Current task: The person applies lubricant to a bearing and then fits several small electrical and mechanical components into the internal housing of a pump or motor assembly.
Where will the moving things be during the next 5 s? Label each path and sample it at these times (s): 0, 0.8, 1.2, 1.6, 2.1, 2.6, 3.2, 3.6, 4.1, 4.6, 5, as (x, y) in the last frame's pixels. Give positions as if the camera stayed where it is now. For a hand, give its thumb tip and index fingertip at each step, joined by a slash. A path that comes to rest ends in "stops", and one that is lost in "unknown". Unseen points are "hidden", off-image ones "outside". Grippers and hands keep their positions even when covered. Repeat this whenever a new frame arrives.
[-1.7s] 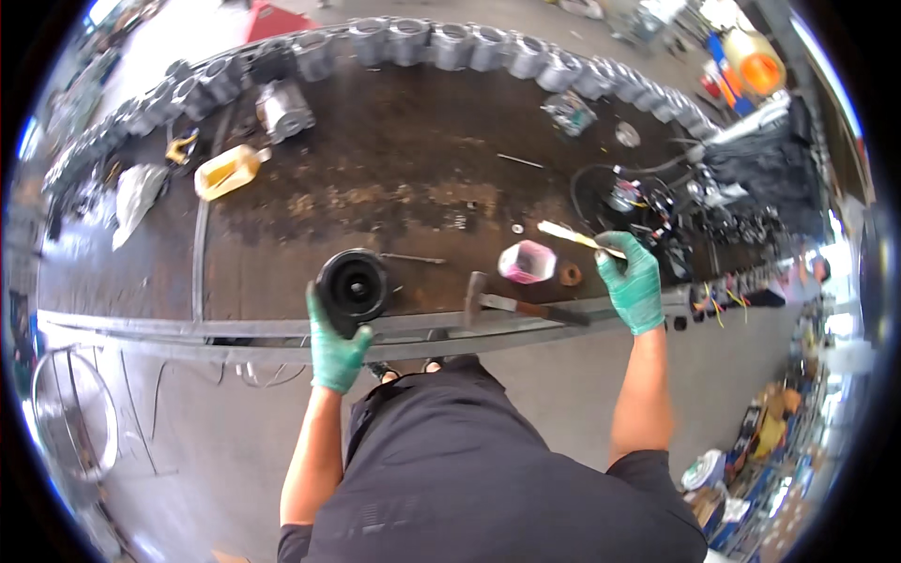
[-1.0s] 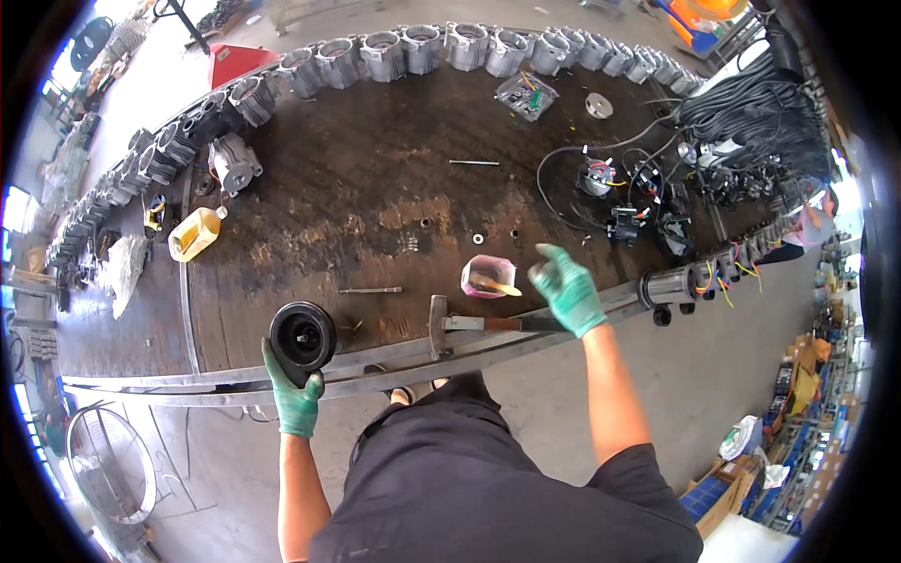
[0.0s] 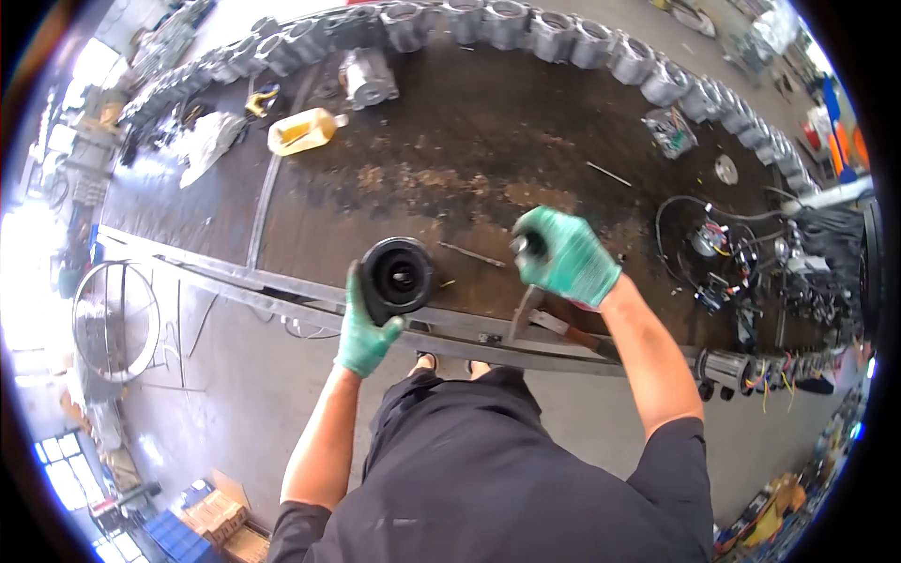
white seal ring with black rim: (520, 243) (422, 304) (393, 322) (407, 297) (419, 274) (403, 279) stops
left hand: (405, 321)/(356, 260) (411, 314)/(363, 254) (395, 336)/(380, 264) (396, 330)/(404, 276) (349, 296)/(340, 267) (388, 308)/(386, 271) (386, 327)/(409, 277) (389, 323)/(413, 278) (385, 303)/(395, 248) (372, 268)/(363, 240) (381, 267)/(373, 240)
right hand: (527, 250)/(522, 233) (450, 305)/(421, 291) (406, 330)/(402, 299) (415, 346)/(409, 316) (427, 281)/(427, 257) (444, 283)/(433, 258) (447, 281)/(428, 273) (439, 284)/(431, 271) (537, 257)/(523, 235) (608, 173)/(603, 169) (606, 180)/(613, 167)

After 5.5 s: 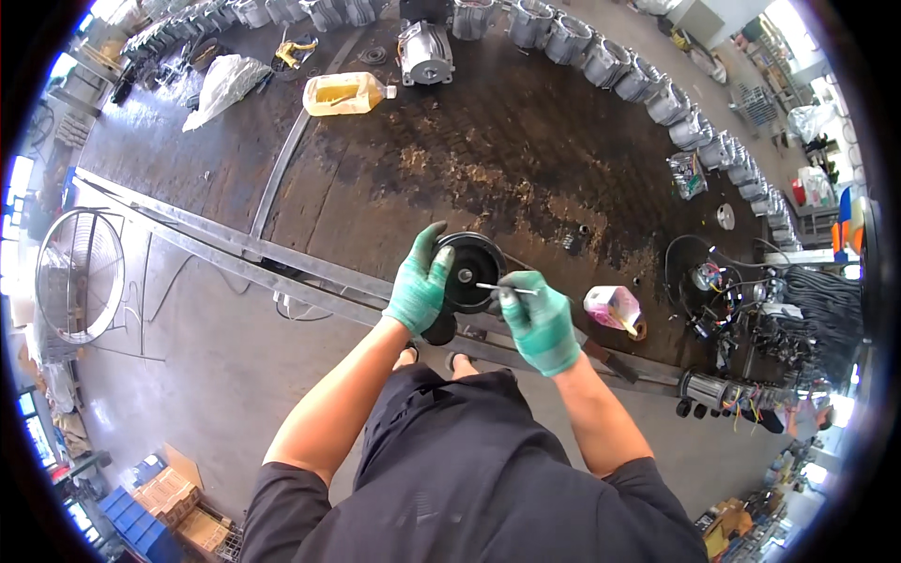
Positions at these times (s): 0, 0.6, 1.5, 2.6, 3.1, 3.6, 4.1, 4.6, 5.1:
black round pump housing assembly: (466, 273) (464, 270) (462, 273) (461, 275) (469, 271) (465, 276) (457, 271) (449, 316) (471, 264)
thin silver metal rod: (505, 289) (483, 273) (482, 265) hidden (572, 218) (537, 157) stops
dark steel punch rod: (520, 262) (520, 262) (520, 262) (520, 262) (520, 262) (428, 217) (336, 176) (274, 96) (274, 96)
left hand: (450, 250)/(444, 225) (457, 251)/(452, 223) (461, 250)/(452, 221) (462, 250)/(452, 222) (456, 244)/(447, 218) (456, 253)/(446, 226) (464, 252)/(454, 229) (483, 267)/(480, 250) (441, 246)/(438, 231)
right hand: (502, 292)/(506, 283) (483, 275)/(483, 265) (485, 269)/(481, 258) (470, 262)/(478, 279) (574, 220)/(570, 223) (515, 265)/(515, 253) (362, 183)/(356, 185) (280, 143)/(282, 139) (667, 193)/(665, 178)

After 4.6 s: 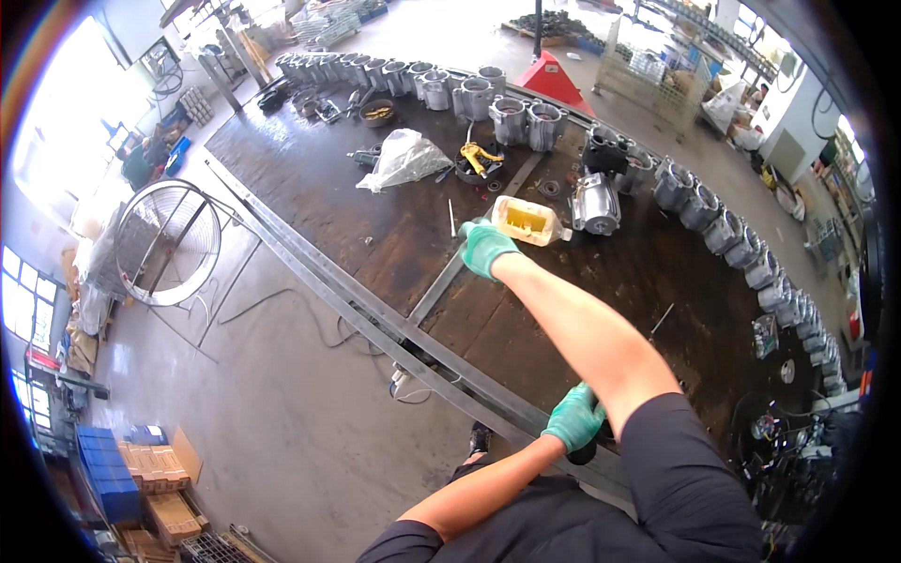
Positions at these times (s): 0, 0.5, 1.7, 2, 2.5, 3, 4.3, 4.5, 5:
black round pump housing assembly: (591, 438) (627, 402) (628, 409) (625, 410) (622, 409) (611, 408) stops
cut-open plastic bottle of yellow oil: (528, 221) (528, 221) (528, 221) (528, 221) (528, 221) (529, 219) (572, 326) (598, 335) (607, 347)
long wooden oil brush: (528, 221) (528, 221) (528, 221) (528, 221) (528, 221) (528, 221) (594, 356) (625, 372) (633, 388)
left hand: (613, 402)/(610, 387) (589, 380)/(586, 366) (586, 375)/(581, 358) (584, 377)/(579, 359) (589, 378)/(584, 359) (499, 243)/(499, 185) (526, 343)/(548, 291) (549, 348)/(577, 294) (555, 359)/(588, 306)
right hand: (464, 242)/(463, 238) (754, 360)/(756, 348) (699, 428)/(703, 419) (696, 426)/(700, 420) (693, 417)/(694, 408) (685, 421)/(691, 396) (594, 369)/(602, 351) (631, 386)/(638, 368) (640, 406)/(646, 388)

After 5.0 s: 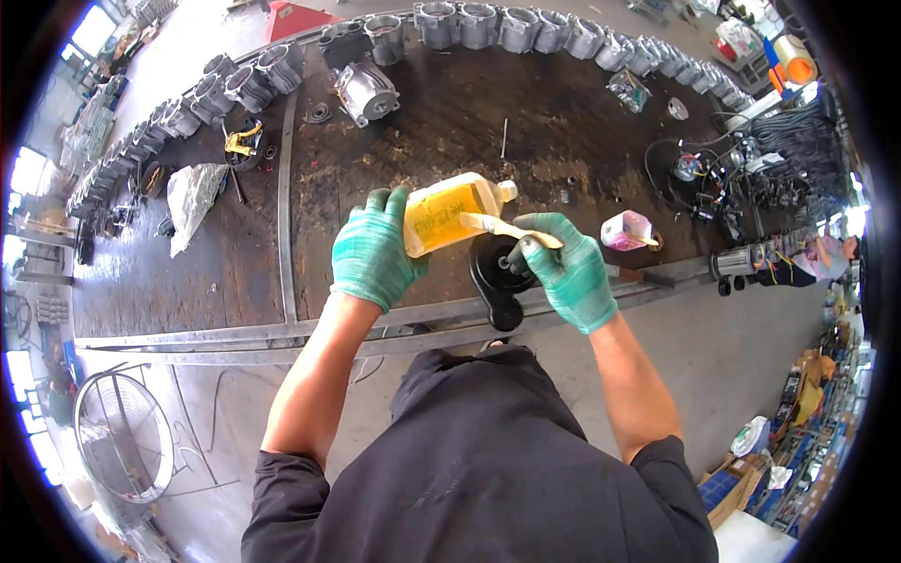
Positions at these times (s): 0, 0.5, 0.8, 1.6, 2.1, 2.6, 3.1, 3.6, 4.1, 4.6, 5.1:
cut-open plastic bottle of yellow oil: (452, 213) (451, 211) (450, 213) (423, 220) (418, 228) (444, 227) (449, 219) (435, 222) (408, 226) (401, 209) (396, 200)
long wooden oil brush: (510, 229) (548, 256) (536, 277) (546, 272) (539, 254) (499, 230) (570, 257) (548, 271) (563, 251) (429, 188) (411, 191)
left hand: (417, 260)/(404, 192) (419, 253)/(403, 191) (418, 256)/(404, 191) (400, 264)/(379, 204) (393, 269)/(373, 210) (409, 269)/(400, 203) (415, 261)/(404, 197) (408, 266)/(389, 201) (391, 265)/(368, 211) (391, 249)/(362, 209) (385, 244)/(347, 201)
right hand: (526, 244)/(518, 224) (567, 274)/(565, 252) (553, 300)/(546, 281) (563, 279)/(560, 267) (563, 262)/(557, 250) (510, 235)/(503, 222) (595, 261)/(590, 252) (568, 272)/(563, 265) (583, 254)/(580, 246) (448, 183)/(450, 168) (556, 207)/(557, 190)

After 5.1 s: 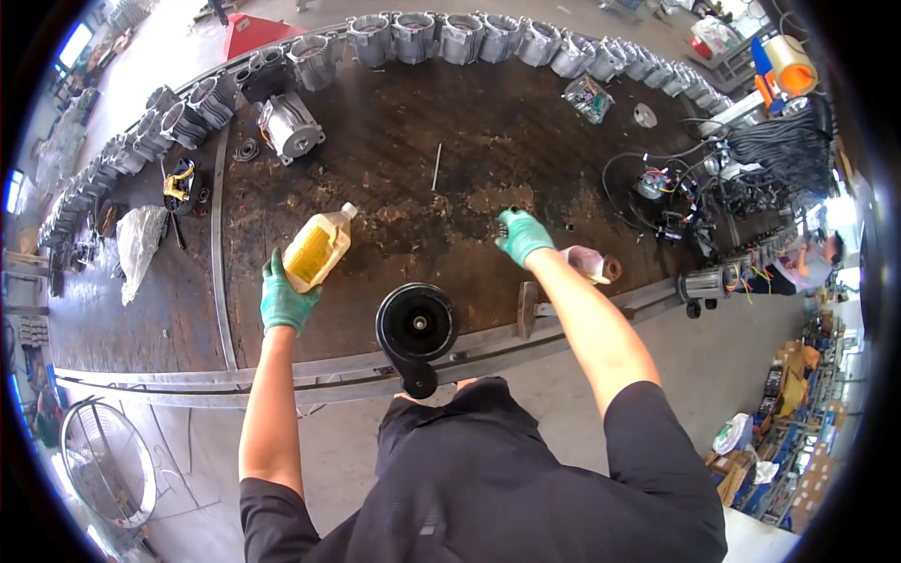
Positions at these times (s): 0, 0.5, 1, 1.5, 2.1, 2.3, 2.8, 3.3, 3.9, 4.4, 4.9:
steel coil spring: (503, 229) (510, 211) hidden hidden (573, 252) (558, 289) (539, 320) (505, 334) (482, 339) (476, 332) (466, 332)
small metal washer: (569, 227) (568, 227) (566, 228) (565, 228) (584, 226) (594, 225) (594, 225) (566, 227) (567, 225) hidden hidden
left hand: (319, 286)/(278, 245) (316, 386)/(275, 368) (354, 459)/(319, 450) (365, 456)/(345, 443) (505, 363)/(494, 337) (556, 301)/(551, 285) (535, 321)/(538, 315) (514, 338)/(501, 328) (490, 342)/(476, 331) (471, 335)/(477, 324) (448, 338)/(462, 323)
right hand: (500, 238)/(502, 218) (517, 210)/(509, 201) (521, 203)/(516, 197) (571, 227)/(565, 220) (573, 270)/(564, 229) (560, 300)/(566, 265) (561, 303)/(556, 282) (567, 234)/(565, 225) (571, 232)/(565, 222) (533, 297)/(531, 279) (472, 347)/(480, 334)

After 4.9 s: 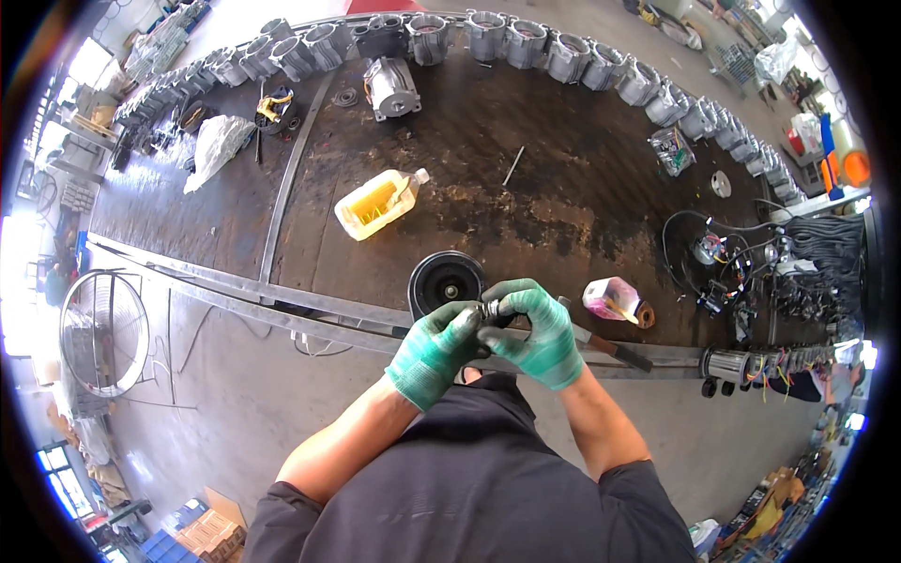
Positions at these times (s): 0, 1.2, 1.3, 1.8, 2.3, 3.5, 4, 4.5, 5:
black round pump housing assembly: (446, 287) (451, 291) (461, 297) (475, 312) (469, 312) (455, 292) (468, 290) (406, 258) (388, 241)
long wooden oil brush: (398, 193) (398, 193) (398, 193) (398, 193) (398, 193) (409, 194) (404, 196) (399, 190) (416, 189)
steel coil spring: (489, 310) (461, 291) hidden hidden hidden hidden hidden hidden hidden
left hand: (470, 308)/(488, 303) (448, 332)/(444, 257) (465, 329)/(465, 259) (482, 322)/(482, 260) (495, 310)/(490, 260) (467, 326)/(448, 254) (472, 340)/(448, 291) (392, 290)/(392, 256) (371, 267)/(375, 239)
right hand: (489, 324)/(500, 313) (459, 302)/(469, 292) (461, 294)/(470, 296) (491, 307)/(480, 287) (494, 312)/(492, 297) (411, 194)/(425, 172) (409, 195)/(410, 184) (412, 189)/(411, 177) (449, 187)/(445, 178)

